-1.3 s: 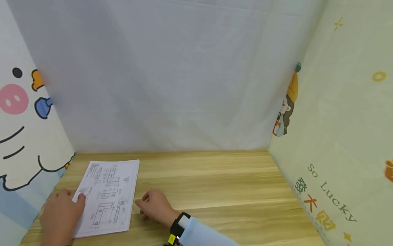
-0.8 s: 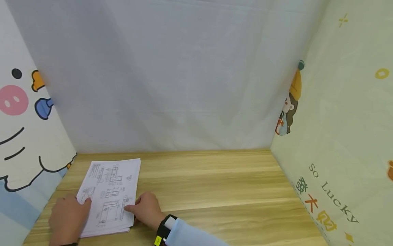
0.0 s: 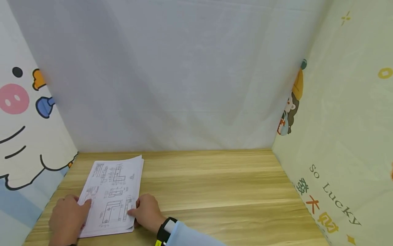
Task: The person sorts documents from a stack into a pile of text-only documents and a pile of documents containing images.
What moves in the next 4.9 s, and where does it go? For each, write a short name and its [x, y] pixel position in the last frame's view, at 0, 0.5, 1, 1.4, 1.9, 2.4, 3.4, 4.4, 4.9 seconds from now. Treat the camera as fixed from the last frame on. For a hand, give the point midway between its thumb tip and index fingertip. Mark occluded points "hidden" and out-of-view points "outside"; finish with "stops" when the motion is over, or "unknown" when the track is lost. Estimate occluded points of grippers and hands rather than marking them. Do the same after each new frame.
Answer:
technical drawing sheet with red stamp: [109, 193] [108, 193] [107, 191] [101, 187] [109, 185] [138, 185] [187, 186] [213, 186] [221, 187]
left hand: [88, 199] [86, 196] [81, 189] [75, 185] [85, 185] [116, 184] [164, 184] [189, 185] [197, 186]
right hand: [134, 207] [133, 206] [132, 204] [130, 193] [136, 187] [160, 185] [207, 183] [231, 184] [237, 184]

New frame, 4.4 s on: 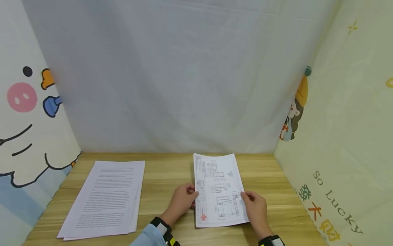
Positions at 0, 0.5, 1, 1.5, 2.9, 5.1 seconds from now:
technical drawing sheet with red stamp: [219, 189] [227, 190] stops
left hand: [196, 187] [203, 188] [204, 190] [203, 188] [149, 179] [84, 190]
right hand: [237, 188] [243, 188] [243, 190] [244, 194] [189, 190] [137, 197]

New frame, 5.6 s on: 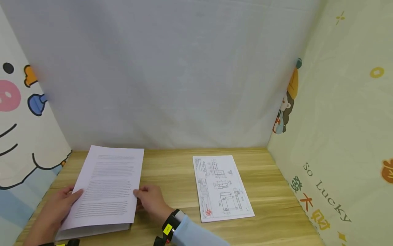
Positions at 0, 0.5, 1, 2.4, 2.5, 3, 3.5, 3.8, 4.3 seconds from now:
text-only sheet: [107, 186] [124, 183] [149, 182] [168, 188] stops
left hand: [84, 184] [99, 178] [125, 180] [147, 185] [146, 186] [145, 189] [144, 186] [137, 183] [93, 185]
right hand: [135, 187] [151, 183] [172, 180] [189, 187] [189, 188] [190, 190] [190, 188] [188, 184] [159, 192]

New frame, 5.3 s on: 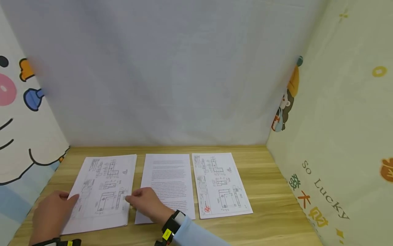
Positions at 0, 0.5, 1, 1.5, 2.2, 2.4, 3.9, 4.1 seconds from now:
technical drawing sheet without stamp: [102, 191] [101, 190] [101, 188] [100, 186] [103, 182] [109, 181] [183, 188] [191, 188]
left hand: [77, 195] [76, 192] [73, 188] [71, 184] [77, 181] [81, 180] [159, 188] [168, 187]
right hand: [129, 193] [129, 193] [129, 194] [129, 194] [131, 189] [135, 187] [203, 184] [211, 183]

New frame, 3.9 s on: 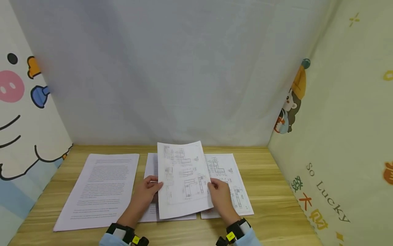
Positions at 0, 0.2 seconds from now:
technical drawing sheet without stamp: [185, 180] [193, 180]
left hand: [162, 177] [170, 177]
right hand: [205, 177] [213, 177]

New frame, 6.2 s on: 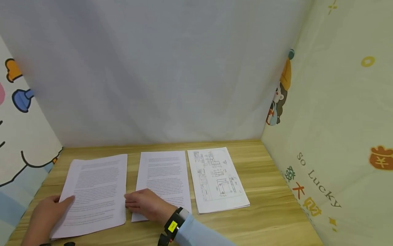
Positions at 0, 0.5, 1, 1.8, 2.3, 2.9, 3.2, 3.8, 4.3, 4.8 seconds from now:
thin bundle of text-only sheets: [95, 193] [93, 191] [93, 188] [99, 187] [118, 184] [148, 181] [156, 181] [159, 181] [159, 183] hidden
left hand: [72, 196] [68, 192] [70, 190] [78, 186] [97, 180] [127, 177] [135, 177] [140, 178] [140, 179] unknown
right hand: [128, 192] [127, 194] [126, 193] [131, 189] [149, 184] [173, 183] [181, 183] [184, 185] [184, 187] unknown

